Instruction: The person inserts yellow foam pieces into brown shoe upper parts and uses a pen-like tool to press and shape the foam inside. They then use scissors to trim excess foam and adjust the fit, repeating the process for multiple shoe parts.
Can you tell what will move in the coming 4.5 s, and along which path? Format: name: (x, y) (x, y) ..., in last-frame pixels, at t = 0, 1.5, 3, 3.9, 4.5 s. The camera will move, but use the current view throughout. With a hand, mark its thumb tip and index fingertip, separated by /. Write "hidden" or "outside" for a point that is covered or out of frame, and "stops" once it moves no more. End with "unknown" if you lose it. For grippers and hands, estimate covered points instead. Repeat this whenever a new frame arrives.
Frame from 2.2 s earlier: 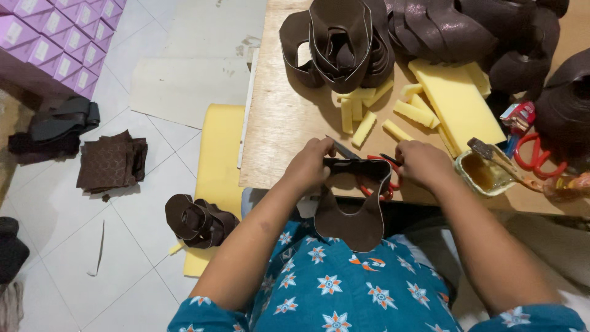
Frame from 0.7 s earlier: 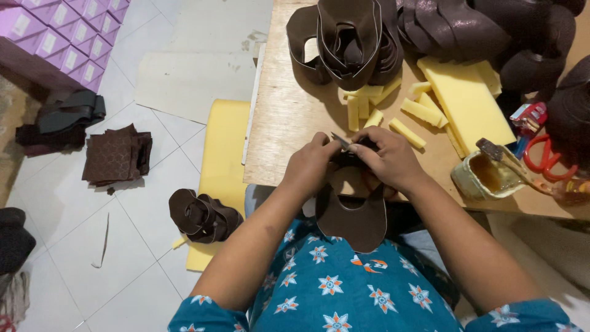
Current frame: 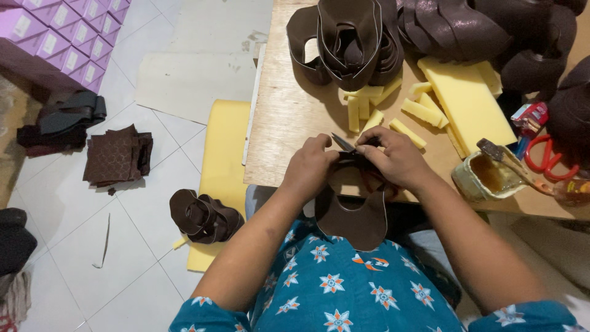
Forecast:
brown shoe upper: (352, 203) (352, 205) (352, 201) (349, 192) (366, 131)
left hand: (332, 163)/(339, 157) (330, 171)/(338, 166) (332, 157)/(330, 142) (352, 132)/(351, 127) (343, 142)/(349, 115)
right hand: (362, 150)/(363, 143) (354, 158)/(358, 151) (376, 134)/(380, 121) (364, 147)/(363, 133) (367, 131)/(369, 122)

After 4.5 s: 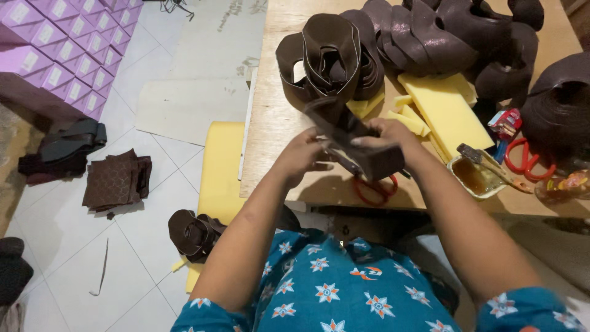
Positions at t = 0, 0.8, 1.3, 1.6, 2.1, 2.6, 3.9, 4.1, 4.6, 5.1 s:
brown shoe upper: (355, 143) (308, 184) (338, 183) (349, 174) (359, 162) (341, 180) (308, 179) (304, 178) (387, 147) (342, 147)
left hand: (334, 153)/(338, 128) (330, 174)/(328, 161) (319, 159)/(323, 156) (314, 155)/(318, 153) (316, 160)/(314, 171) (330, 169)/(321, 169) (329, 171)/(335, 163) (329, 177)/(335, 173) (325, 154)/(324, 159) (313, 158)/(316, 166)
right hand: (356, 143)/(358, 134) (330, 160)/(336, 149) (348, 161)/(343, 156) (331, 164)/(325, 153) (327, 169)/(328, 164) (334, 167)/(336, 164) (334, 170)/(333, 152) (332, 173)/(326, 158) (339, 166)/(332, 153) (330, 166)/(328, 157)

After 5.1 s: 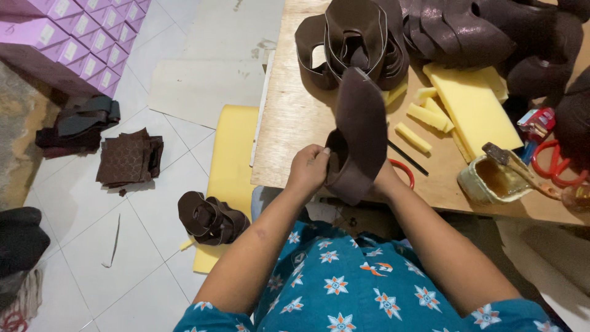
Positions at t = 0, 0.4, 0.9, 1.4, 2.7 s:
brown shoe upper: (357, 138) (288, 152) (329, 162) (357, 153) (302, 152)
left hand: (327, 149)/(328, 157) (308, 148)/(317, 152) (319, 151)/(322, 148) (323, 144)/(324, 140) (326, 137)/(332, 133)
right hand: (344, 157)/(342, 148) (334, 159)/(334, 152) (327, 160)/(327, 152) (333, 152)/(335, 137) (331, 150)/(342, 147)

